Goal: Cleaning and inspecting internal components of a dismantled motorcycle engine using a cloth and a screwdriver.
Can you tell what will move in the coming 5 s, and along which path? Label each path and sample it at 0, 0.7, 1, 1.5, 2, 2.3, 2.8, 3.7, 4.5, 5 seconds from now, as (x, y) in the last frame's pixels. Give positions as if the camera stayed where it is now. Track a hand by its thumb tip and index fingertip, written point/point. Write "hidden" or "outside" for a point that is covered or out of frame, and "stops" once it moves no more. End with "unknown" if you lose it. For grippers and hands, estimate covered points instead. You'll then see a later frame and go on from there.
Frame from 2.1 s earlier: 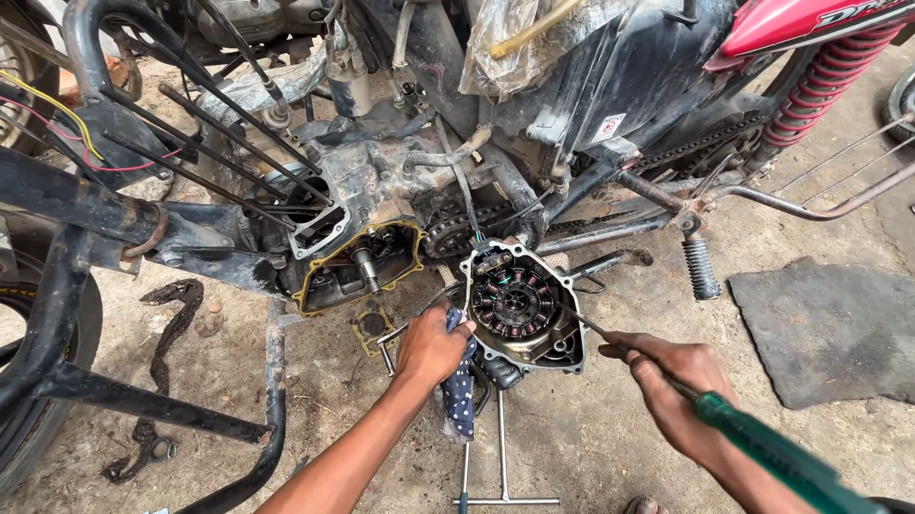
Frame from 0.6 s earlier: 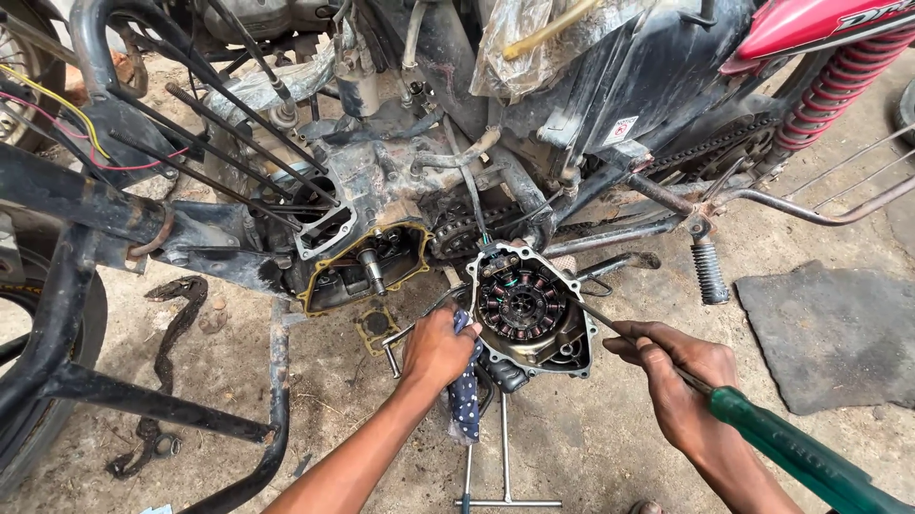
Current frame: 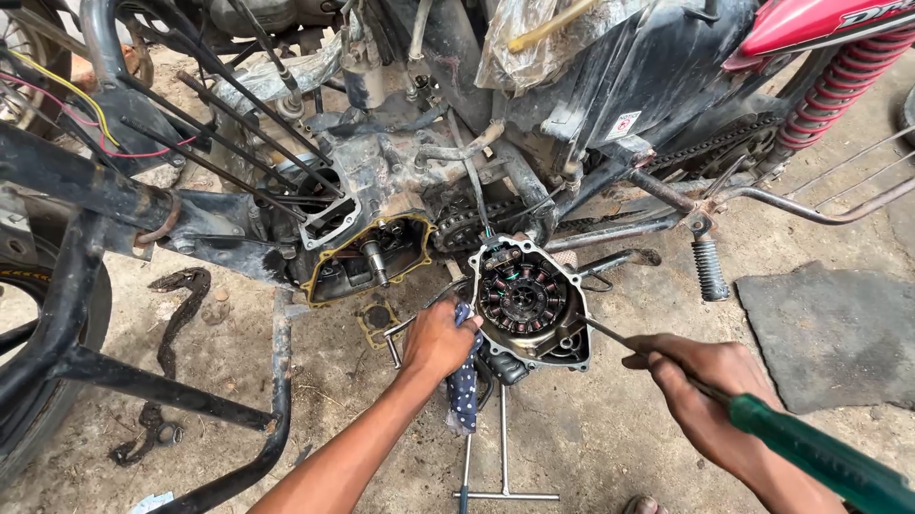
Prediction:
green-handled screwdriver: (739, 410) (721, 354) (705, 336) (688, 244) (666, 248) (648, 236) (649, 245) (667, 233) (668, 231) (670, 220)
right hand: (652, 350)/(629, 341) (644, 339)/(631, 324) (644, 344)/(646, 333) (613, 302)/(619, 284) (605, 283)/(617, 271) (602, 278)/(616, 265) (600, 275)/(617, 264) (606, 279)/(625, 266) (585, 290)/(610, 270) (597, 281)/(623, 262)

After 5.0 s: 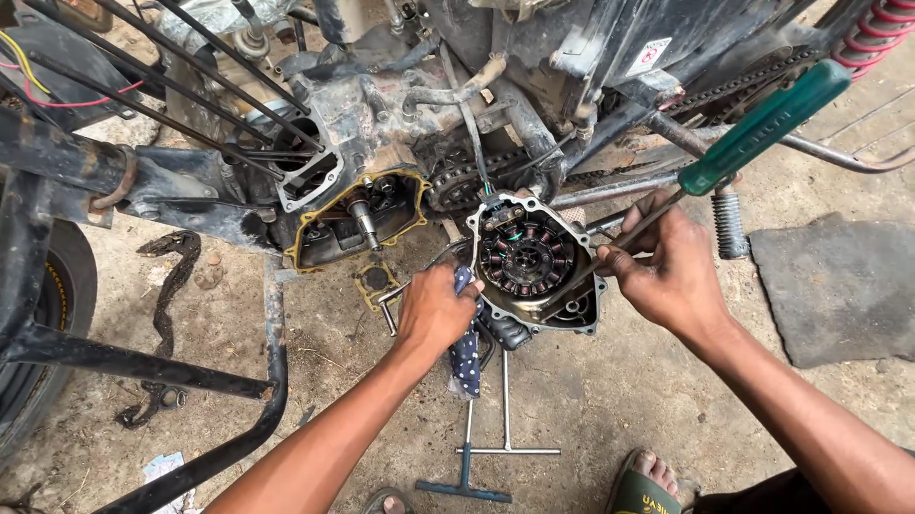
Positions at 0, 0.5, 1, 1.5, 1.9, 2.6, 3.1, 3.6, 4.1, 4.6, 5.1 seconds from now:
green-handled screwdriver: (691, 183) (775, 281) (902, 252) (706, 344) (757, 300) (746, 347) (700, 277) (797, 190) (721, 239) (703, 274) (714, 261)
blue polka-dot cloth: (465, 351) (536, 356) (508, 422) (446, 297) (438, 432) (490, 334) (487, 323) (482, 313) (484, 305) stops
left hand: (479, 291)/(460, 290) (511, 305)/(519, 348) (496, 324)/(492, 373) (496, 334)/(504, 269) (481, 334)/(501, 270) (504, 277)/(475, 265) (482, 266)/(447, 281) (431, 249)/(456, 297) (441, 247)/(462, 290) (447, 246)/(460, 294) (454, 246)/(463, 297)
right hand: (606, 251)/(635, 231) (606, 322)/(651, 306) (703, 286)/(761, 299) (618, 303)/(628, 308) (629, 293)/(651, 301) (625, 304)/(652, 313) (587, 264)/(611, 271) (644, 229)/(662, 230) (596, 255)/(622, 257) (586, 272)/(607, 273) (591, 267)/(612, 265)

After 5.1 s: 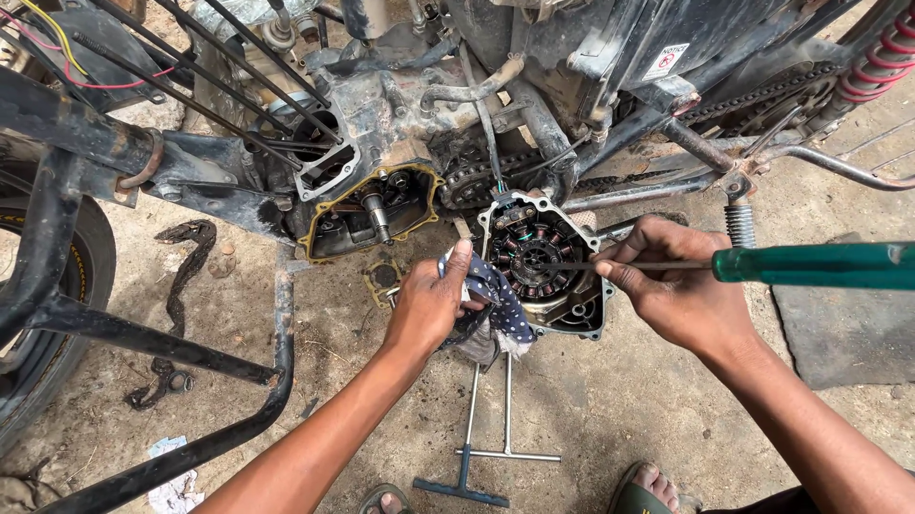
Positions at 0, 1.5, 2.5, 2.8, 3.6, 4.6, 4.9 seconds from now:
green-handled screwdriver: (722, 266) (739, 305) (677, 316) (775, 242) (691, 284) (653, 349) (642, 261)
left hand: (464, 243)/(471, 294) (469, 256)/(465, 279) (468, 242)/(471, 272) (460, 243)/(470, 270) (466, 243)/(471, 277) (469, 248)/(472, 288) (466, 249)/(470, 286)
right hand: (599, 267)/(620, 266) (603, 281)/(624, 286) (582, 309)/(598, 311) (633, 279)/(644, 283) (585, 290)/(588, 285) (564, 332)/(560, 311) (568, 285)/(579, 290)

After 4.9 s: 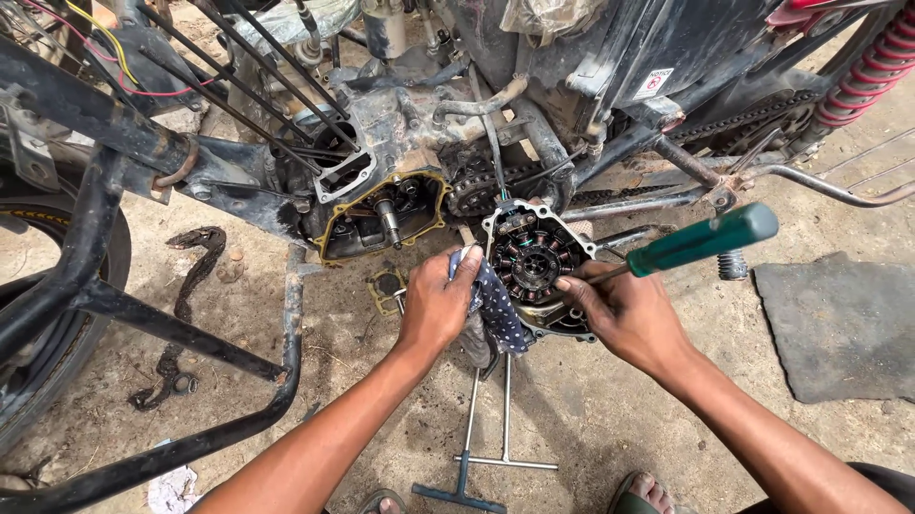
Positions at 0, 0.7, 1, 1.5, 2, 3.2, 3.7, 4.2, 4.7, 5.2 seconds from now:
green-handled screwdriver: (638, 264) (699, 271) (740, 293) (753, 230) (786, 256) (704, 252) (739, 274) (671, 370) (726, 346) (675, 407)
blue polka-dot cloth: (496, 307) (500, 306) (499, 306) (501, 311) (506, 401) (492, 378) (516, 413) (469, 366) (465, 364) (447, 365)
left hand: (474, 251)/(477, 286) (480, 246)/(477, 279) (481, 245)/(482, 282) (479, 253)/(478, 298) (524, 303)/(513, 342) (506, 279)/(501, 327) (528, 310)/(528, 351) (478, 269)/(459, 274) (497, 275)/(474, 277) (492, 284)/(475, 260)
right hand: (569, 285)/(579, 291) (600, 283)/(596, 288) (624, 285)/(606, 289) (641, 256)/(629, 275) (652, 286)/(631, 300) (605, 300)/(606, 298) (620, 315)/(603, 319) (611, 298)/(603, 287) (626, 326)/(615, 311) (617, 325)/(603, 298)

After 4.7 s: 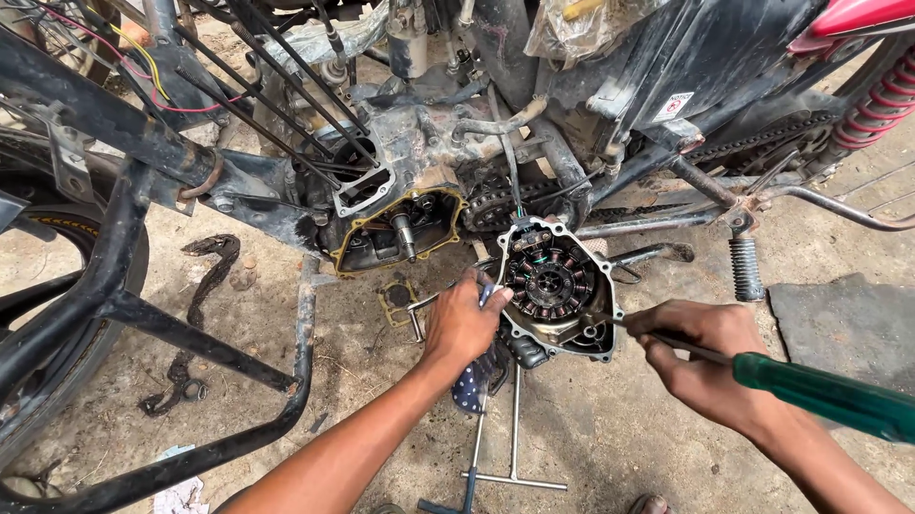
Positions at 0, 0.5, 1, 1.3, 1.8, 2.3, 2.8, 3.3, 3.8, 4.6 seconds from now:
green-handled screwdriver: (742, 367) (690, 428) (708, 436) (722, 432) (728, 428) (745, 412) (737, 409) (735, 414) (730, 367) (706, 291)
left hand: (510, 290)/(486, 291) (504, 298)/(487, 274) (496, 303)/(486, 279) (497, 299)/(491, 284) (499, 301)/(489, 280) (495, 306)/(491, 282) (496, 298)/(490, 275) (490, 300)/(489, 277) (494, 303)/(491, 284) (496, 305)/(493, 282)
right hand: (639, 345)/(628, 329) (630, 343)/(616, 315) (635, 351)/(619, 321) (641, 349)/(625, 322) (641, 335)/(630, 318) (642, 325)/(631, 310) (638, 317)/(626, 304) (632, 316)/(620, 303) (622, 298)/(606, 283) (604, 261)/(594, 250)

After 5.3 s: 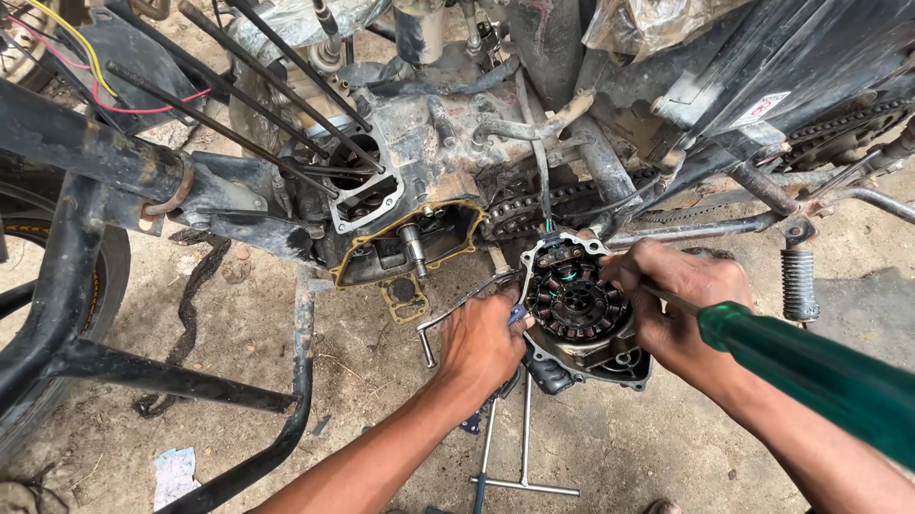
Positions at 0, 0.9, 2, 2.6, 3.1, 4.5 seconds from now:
green-handled screwdriver: (715, 323) (725, 330) (716, 299) (731, 300) (707, 320) (731, 252)
left hand: (521, 326)/(516, 303) (522, 322)/(514, 309) (514, 327)/(509, 325) (520, 324)/(513, 316) (520, 327)/(515, 311) (517, 314)/(510, 290)
right hand: (629, 276)/(634, 282) (630, 281)/(636, 283) (636, 283)/(616, 266) (636, 282)/(642, 279) (619, 291)/(628, 292) (619, 256)/(628, 259)

